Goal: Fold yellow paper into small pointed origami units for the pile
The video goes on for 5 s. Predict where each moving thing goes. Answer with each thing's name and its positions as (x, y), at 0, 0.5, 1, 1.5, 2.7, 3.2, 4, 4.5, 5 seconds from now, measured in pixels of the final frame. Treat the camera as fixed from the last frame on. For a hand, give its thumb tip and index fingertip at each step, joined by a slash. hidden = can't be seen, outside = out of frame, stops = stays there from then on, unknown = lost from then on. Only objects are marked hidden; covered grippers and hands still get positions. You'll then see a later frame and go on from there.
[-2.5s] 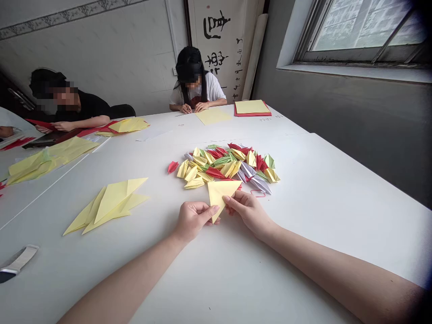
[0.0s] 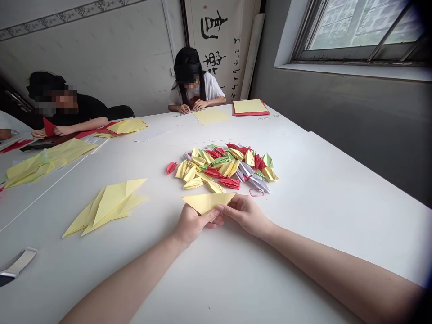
yellow origami paper: (207, 202) (206, 199) (207, 200) (205, 188) (215, 204) (209, 209) (208, 202) (210, 205) (218, 206)
left hand: (222, 209)/(222, 205) (217, 205)/(216, 208) (219, 210)/(218, 203) (210, 200)/(199, 183) (208, 196)/(209, 195) (206, 195)/(207, 197) (199, 189)/(206, 199) (200, 190)/(208, 201) (210, 201)/(213, 201)
right hand: (219, 207)/(217, 210) (239, 181)/(242, 193) (234, 187)/(230, 190) (225, 199)/(221, 203) (224, 203)/(221, 188) (224, 201)/(222, 193) (223, 211)/(217, 211) (225, 205)/(222, 197) (224, 204)/(232, 200)

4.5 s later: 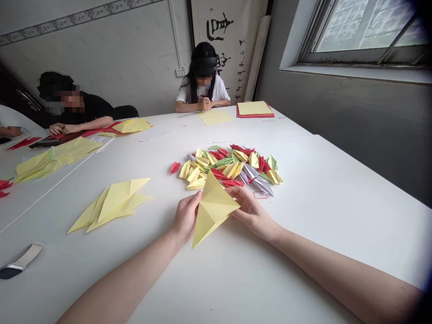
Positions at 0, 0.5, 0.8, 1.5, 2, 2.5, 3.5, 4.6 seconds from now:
yellow origami paper: (213, 206) (221, 207) (217, 210) (216, 213) (217, 217) (232, 225) (216, 209) (216, 219)
left hand: (204, 191)/(211, 202) (213, 202)/(216, 202) (210, 200)/(213, 197) (211, 201)/(213, 197) (211, 199)/(214, 194) (221, 206)/(227, 208) (213, 200)/(213, 210) (221, 208)/(220, 214)
right hand: (228, 207)/(225, 198) (227, 206)/(236, 202) (242, 186)/(231, 194) (230, 201)/(225, 195) (225, 212)/(223, 207) (223, 216)/(238, 215) (226, 206)/(229, 212) (223, 207)/(227, 211)

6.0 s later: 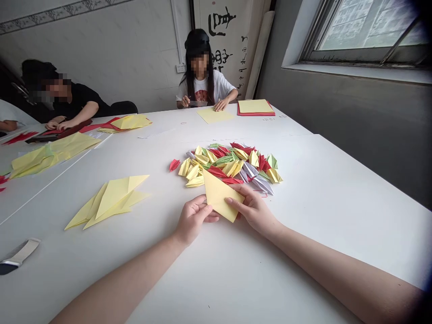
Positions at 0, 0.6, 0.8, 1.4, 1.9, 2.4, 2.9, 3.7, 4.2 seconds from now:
yellow origami paper: (222, 197) (225, 205) (221, 203) (217, 201) (223, 205) (217, 202) (218, 211) (218, 211) (208, 197)
left hand: (214, 205)/(219, 197) (214, 203)/(220, 201) (209, 200)/(214, 202) (208, 200)/(213, 201) (215, 205)/(224, 201) (204, 201)/(208, 200) (207, 203)/(220, 203) (208, 192)/(220, 202) (195, 187)/(208, 187)
right hand: (227, 198)/(224, 190) (224, 204)/(225, 206) (227, 202)/(227, 203) (230, 198)/(227, 202) (226, 205)/(228, 203) (240, 191)/(233, 186) (230, 213)/(220, 210) (217, 228)/(210, 212) (224, 212)/(221, 191)

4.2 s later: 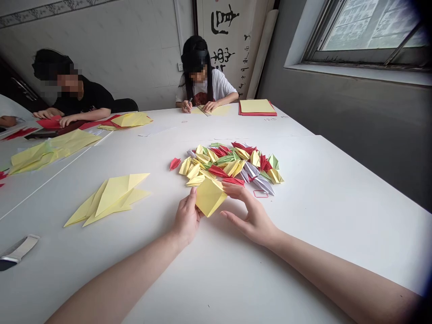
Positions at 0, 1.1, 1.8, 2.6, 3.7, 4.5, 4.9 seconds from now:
yellow origami paper: (209, 196) (210, 202) (215, 201) (211, 216) (219, 206) (211, 216) (219, 221)
left hand: (196, 186)/(209, 186) (217, 200)/(219, 196) (215, 199)/(214, 206) (211, 195)/(196, 210) (215, 197)/(214, 205) (210, 195)/(207, 205) (212, 198)/(218, 191)
right hand: (225, 212)/(223, 190) (227, 207)/(218, 194) (226, 198)/(229, 208) (219, 209)/(224, 216) (225, 197)/(230, 209) (224, 230)/(212, 200) (224, 220)/(212, 216)

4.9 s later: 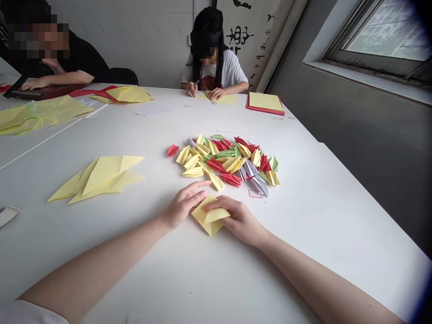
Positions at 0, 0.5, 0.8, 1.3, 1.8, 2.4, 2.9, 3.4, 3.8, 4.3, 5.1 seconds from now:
yellow origami paper: (211, 215) (209, 212) (209, 215) (211, 210) (211, 209) (212, 208) (211, 210) (213, 205) (214, 206) (215, 203) (211, 215)
left hand: (208, 192)/(213, 185) (212, 204)/(217, 197) (214, 209)/(217, 205) (220, 217)/(219, 207) (220, 222)/(218, 204) (218, 221)/(215, 204) (218, 220)/(217, 197) (219, 211)/(217, 203) (219, 221)/(218, 202) (218, 224)/(217, 198) (207, 194)/(210, 199)
right hand: (216, 215)/(205, 209) (228, 204)/(207, 198) (223, 217)/(208, 208) (217, 207)/(210, 204) (216, 204)/(212, 204) (217, 202)/(215, 205) (215, 204)/(215, 205) (219, 199)/(221, 201) (219, 199)/(221, 201) (220, 198)/(222, 200) (212, 204)/(214, 213)

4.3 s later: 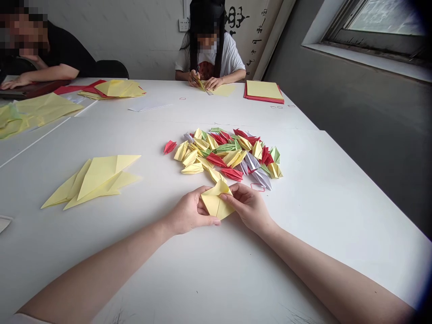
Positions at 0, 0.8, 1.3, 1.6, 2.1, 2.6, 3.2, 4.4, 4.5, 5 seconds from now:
yellow origami paper: (218, 200) (215, 213) (213, 217) (213, 218) (214, 217) stops
left hand: (222, 222)/(219, 195) (209, 192)/(212, 196) (203, 188)/(211, 192) (205, 189)/(213, 193) (215, 200)/(215, 195) (212, 191)/(215, 194) (211, 184)/(213, 191) (219, 200)/(214, 202) (219, 198)/(213, 202) (215, 188)/(209, 194)
right hand: (222, 195)/(225, 197) (215, 202)/(217, 210) (212, 210)/(212, 214) (211, 213)/(214, 217) (212, 209)/(218, 212) (213, 214)/(216, 214) (213, 209)/(218, 212) (212, 205)/(221, 213) (212, 205)/(220, 212) (212, 211)/(217, 213)

